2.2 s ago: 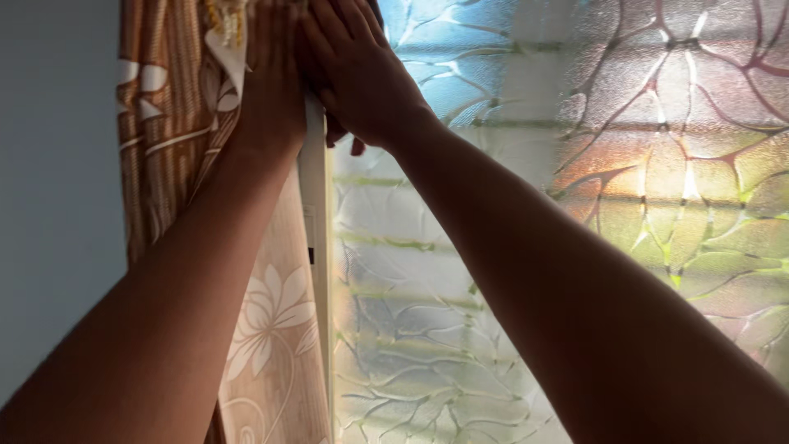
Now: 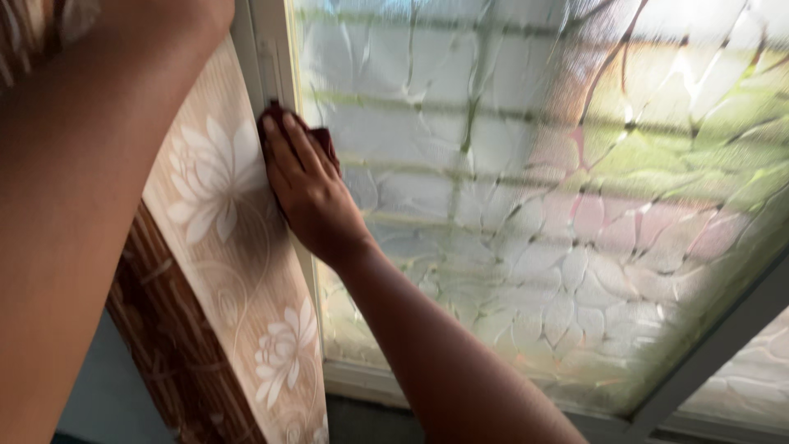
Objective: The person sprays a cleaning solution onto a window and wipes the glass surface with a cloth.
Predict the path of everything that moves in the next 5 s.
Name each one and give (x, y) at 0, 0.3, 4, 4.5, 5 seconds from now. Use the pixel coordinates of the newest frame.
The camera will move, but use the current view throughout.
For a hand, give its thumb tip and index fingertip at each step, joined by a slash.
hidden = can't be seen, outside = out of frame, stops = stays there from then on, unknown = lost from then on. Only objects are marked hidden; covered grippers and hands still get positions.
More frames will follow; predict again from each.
dark maroon cloth: (296, 146) hidden outside outside outside
brown floral curtain: hidden hidden (164, 50) outside outside

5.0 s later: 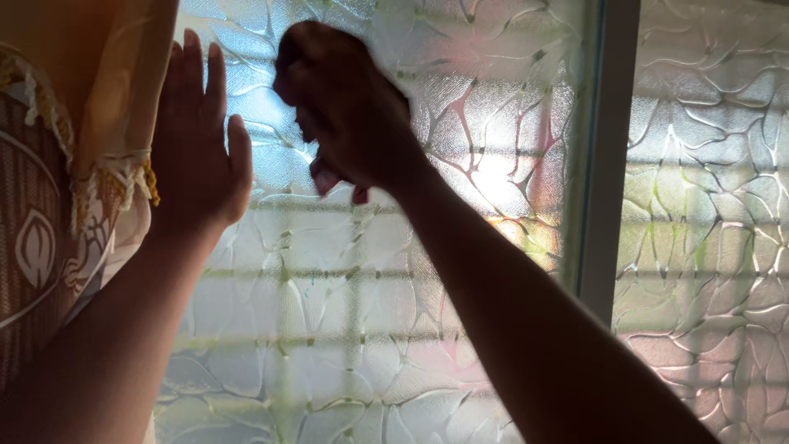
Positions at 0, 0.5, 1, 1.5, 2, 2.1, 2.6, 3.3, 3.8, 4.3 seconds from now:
dark maroon cloth: (339, 105) (512, 65) (319, 175) (445, 168) (480, 148) (443, 183) (415, 203) (365, 307) (450, 272) (529, 242)
brown floral curtain: (62, 234) (62, 241) (101, 240) (66, 249) (97, 237) (91, 244) (87, 244) (73, 247) (42, 267) (48, 264)
left hand: (238, 117)/(212, 45) (244, 124)/(209, 46) (247, 122)/(218, 53) (249, 126)/(211, 52) (251, 123)/(215, 45) (252, 125)/(215, 49) (253, 123)/(217, 52) (247, 127)/(214, 69) (247, 126)/(214, 62) (248, 131)/(219, 73)
right hand: (298, 112)/(285, 85) (498, 24)/outside (288, 214)/(275, 152) (415, 165)/(414, 124) (440, 150)/(444, 112) (400, 205)/(393, 170) (375, 228)/(377, 169) (339, 355)/(321, 316) (408, 291)/(410, 250) (500, 232)/(507, 198)

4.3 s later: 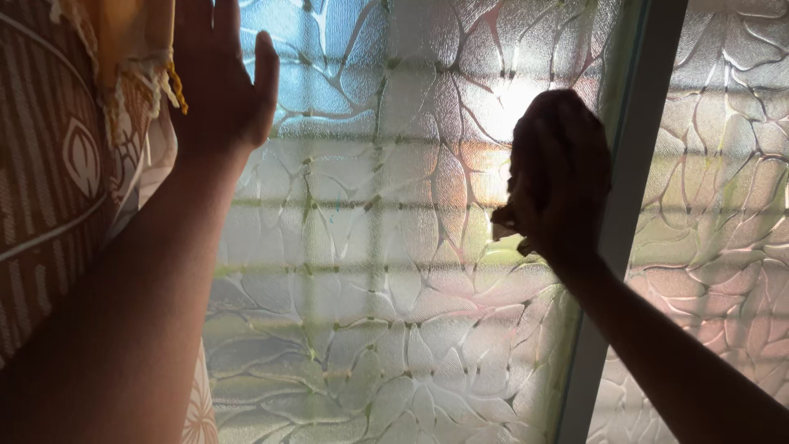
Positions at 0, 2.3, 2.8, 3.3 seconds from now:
dark maroon cloth: (555, 166) hidden hidden (131, 290)

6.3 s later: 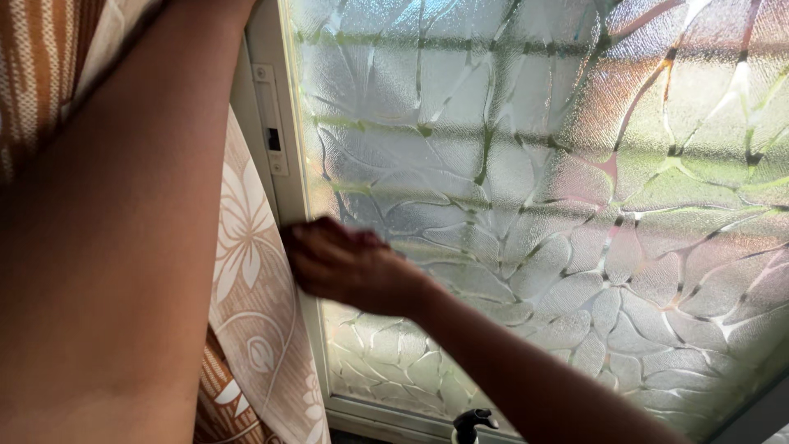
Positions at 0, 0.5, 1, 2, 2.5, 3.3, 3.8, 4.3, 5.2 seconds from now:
dark maroon cloth: (330, 247) (325, 138) (393, 111) outside outside outside outside outside outside
right hand: (326, 273)/(294, 267) (313, 177)/(278, 154) (376, 155)/(346, 114) outside outside outside outside outside outside

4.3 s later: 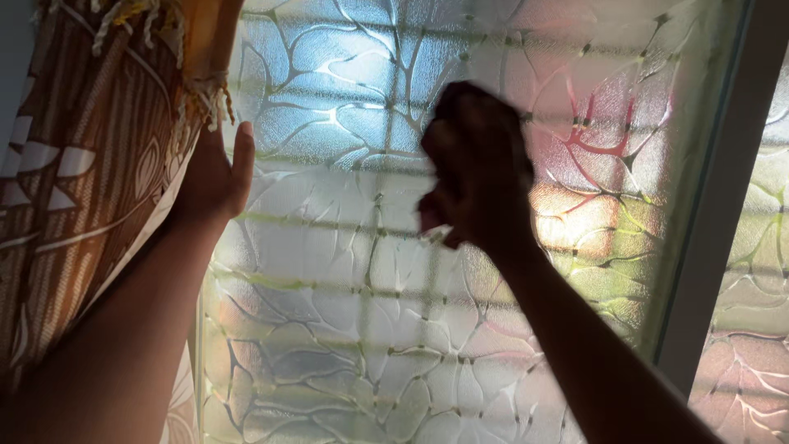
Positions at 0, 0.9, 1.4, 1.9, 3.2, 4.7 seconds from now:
dark maroon cloth: (475, 154) (626, 151) (622, 151) (355, 163) (481, 149) (348, 144)
brown floral curtain: (99, 185) (106, 187) (115, 179) (114, 186) (109, 190) (199, 181)
left hand: (249, 129)/(218, 92) (255, 131)/(211, 70) (258, 131)/(214, 71) (256, 133)/(221, 91) (250, 133)/(219, 90) (353, 187)/(365, 130)
right hand: (436, 180)/(439, 138) (596, 163)/(612, 123) (588, 161)/(609, 118) (316, 175)/(319, 125) (431, 167)/(442, 124) (421, 162)/(445, 93)

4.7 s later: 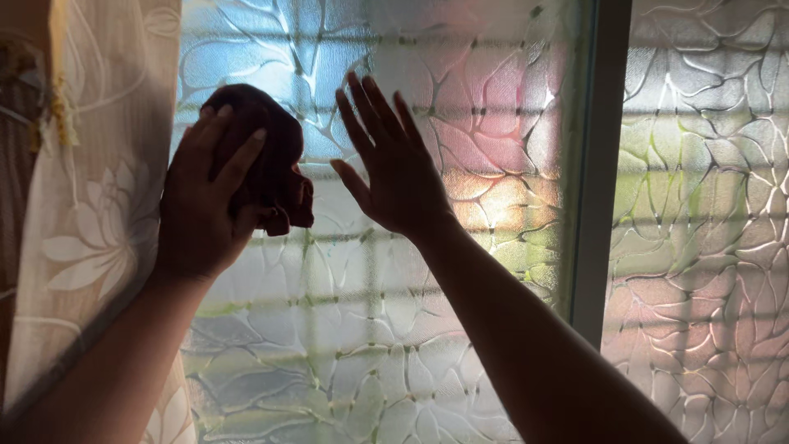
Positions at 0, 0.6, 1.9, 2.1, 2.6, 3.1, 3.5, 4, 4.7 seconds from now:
dark maroon cloth: (253, 154) (185, 115) (134, 197) (142, 266) (295, 238) (219, 188) (361, 165) (350, 167) (315, 166)
brown floral curtain: (80, 216) (64, 237) outside outside (77, 285) (53, 285) (96, 274) outside outside
left hand: (268, 197)/(268, 138) (219, 142)/(197, 73) (165, 240)/(116, 182) (168, 303)/(104, 240) (305, 264)/(298, 213) (244, 217)/(210, 159) (345, 170)/(329, 107) (133, 186)/(82, 119) (102, 198)/(68, 134)
right hand: (335, 163)/(344, 93) (373, 127)/(415, 73) (369, 129)/(412, 77) (370, 127)/(413, 77) (371, 128)/(416, 74) (362, 134)/(403, 80) (335, 186)/(339, 124) (320, 203)/(317, 147) (280, 191)/(295, 118)

